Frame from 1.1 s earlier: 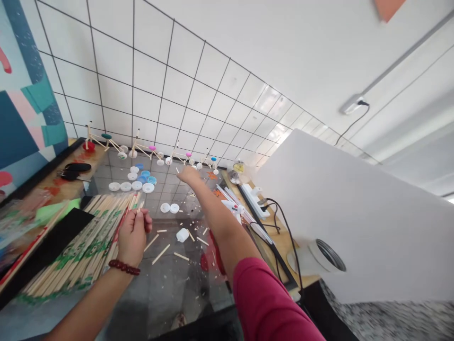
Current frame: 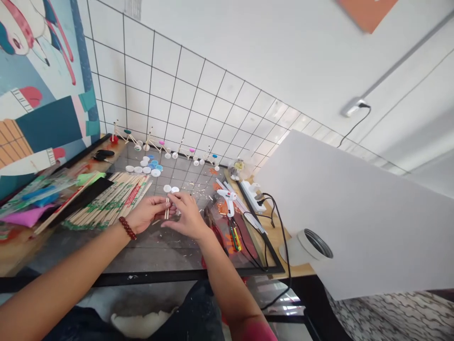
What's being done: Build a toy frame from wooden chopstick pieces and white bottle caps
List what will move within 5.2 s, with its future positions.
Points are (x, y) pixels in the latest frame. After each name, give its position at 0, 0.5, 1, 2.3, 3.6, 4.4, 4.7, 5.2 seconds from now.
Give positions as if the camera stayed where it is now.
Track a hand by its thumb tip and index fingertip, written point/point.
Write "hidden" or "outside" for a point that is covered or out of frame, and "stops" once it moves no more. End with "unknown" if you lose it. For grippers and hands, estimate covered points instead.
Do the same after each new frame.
white bottle cap wheel with attached stick: (179, 208) (179, 208) (179, 208) (179, 208) (171, 200) (183, 203) (180, 202) (174, 207)
short wooden chopstick piece: (165, 210) (169, 211) (168, 206) hidden hidden (169, 197) (166, 198) (160, 197)
short wooden chopstick piece: (167, 209) (171, 211) (170, 207) hidden hidden (171, 198) (168, 198) (163, 197)
left hand: (176, 205)/(172, 204) (178, 207)/(177, 205) (174, 204)/(173, 203) (153, 193)/(155, 196) (172, 205)/(166, 199) (185, 206)/(178, 200) (185, 207)/(175, 204) (168, 201)/(165, 201)
right hand: (161, 224)/(166, 195) (163, 229)/(171, 191) (165, 220)/(176, 190) (195, 199)/(193, 193) (181, 208)/(177, 201) (185, 197)/(184, 195) (183, 198)/(184, 195) (179, 207)/(178, 206)

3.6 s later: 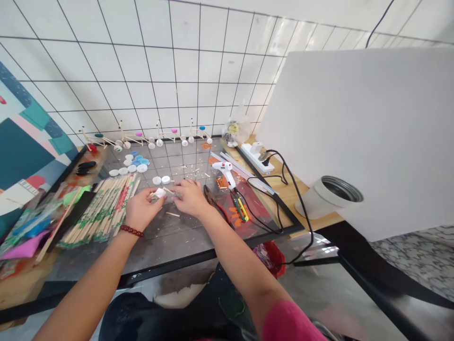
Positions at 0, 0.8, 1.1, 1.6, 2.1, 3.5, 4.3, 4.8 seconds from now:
white bottle cap wheel with attached stick: (160, 193) (169, 194) (165, 194) (166, 199) (164, 198) (156, 197) (155, 195) (169, 210)
short wooden chopstick piece: (172, 214) (172, 214) (172, 214) (172, 214) (172, 214) (170, 200) (171, 198) (181, 214)
short wooden chopstick piece: hidden (150, 193) (148, 194) (150, 193) hidden hidden hidden (133, 206)
left hand: (164, 197)/(158, 193) (169, 197)/(166, 191) (170, 197)/(164, 196) (159, 195)/(158, 195) (147, 198)/(154, 192) (164, 202)/(163, 188) (166, 203)/(161, 189) (174, 216)/(171, 207)
right hand: (174, 198)/(168, 192) (172, 185)/(172, 184) (172, 187)/(172, 183) (173, 196)/(172, 197) (172, 195)/(171, 195) (173, 198)/(170, 201) (174, 201)/(171, 200) (186, 213)/(187, 215)

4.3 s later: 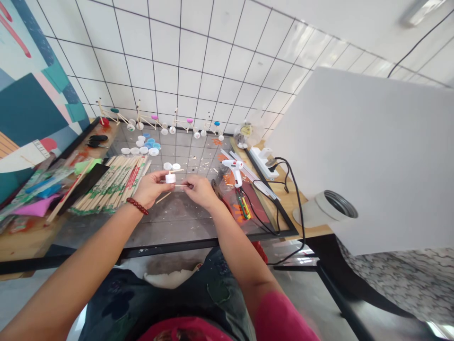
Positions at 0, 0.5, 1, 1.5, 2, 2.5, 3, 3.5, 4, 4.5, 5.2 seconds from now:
white hot glue gun: (234, 167) (234, 167) (234, 167) (234, 167) (234, 167) (234, 167) (234, 166) (208, 174) (205, 178) stops
white bottle cap wheel with attached stick: (170, 178) (178, 196) (175, 192) (180, 184) (169, 177) (181, 189) (177, 187) (171, 176) stops
short wooden chopstick piece: (180, 185) (188, 201) (189, 203) (194, 190) (194, 183) (192, 199) stops
left hand: (179, 188)/(173, 174) (181, 202)/(178, 193) (177, 201)/(175, 186) (176, 187)/(181, 184) (168, 175)/(172, 176) (183, 194)/(180, 188) (179, 191)/(177, 187) (175, 182)/(170, 176) stops
right hand: (182, 188)/(180, 186) (193, 201)/(192, 203) (192, 202)/(190, 201) (197, 192)/(196, 193) (199, 186)/(194, 187) (194, 199)/(195, 199) (230, 174)/(235, 171) (208, 186)/(207, 177) (205, 188)/(202, 181) stops

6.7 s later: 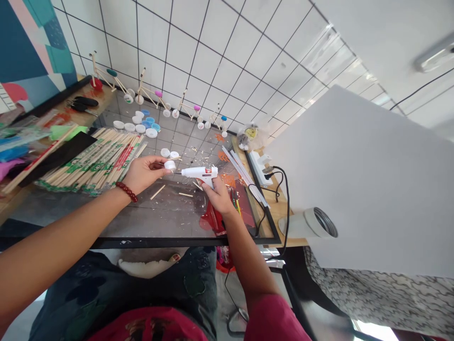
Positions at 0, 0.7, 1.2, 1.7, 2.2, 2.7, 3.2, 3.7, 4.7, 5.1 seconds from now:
white hot glue gun: (202, 173) (204, 173) (228, 166) (237, 168) stops
white bottle cap wheel with attached stick: (170, 165) (170, 165) (170, 165) (169, 165) (171, 167) (175, 176) stops
short wooden chopstick piece: (186, 195) (186, 195) (186, 195) (186, 195) (186, 193) (184, 183) (182, 185) stops
left hand: (175, 172)/(170, 164) (174, 173)/(169, 163) (175, 171)/(167, 164) (174, 171)/(168, 163) (173, 174)/(169, 165) (175, 180)/(174, 174) stops
right hand: (202, 184)/(200, 176) (202, 183)/(200, 176) (220, 176)/(223, 167) (231, 174)/(235, 171) (192, 196)/(191, 194) (188, 186)/(185, 186) (185, 186)/(183, 188) stops

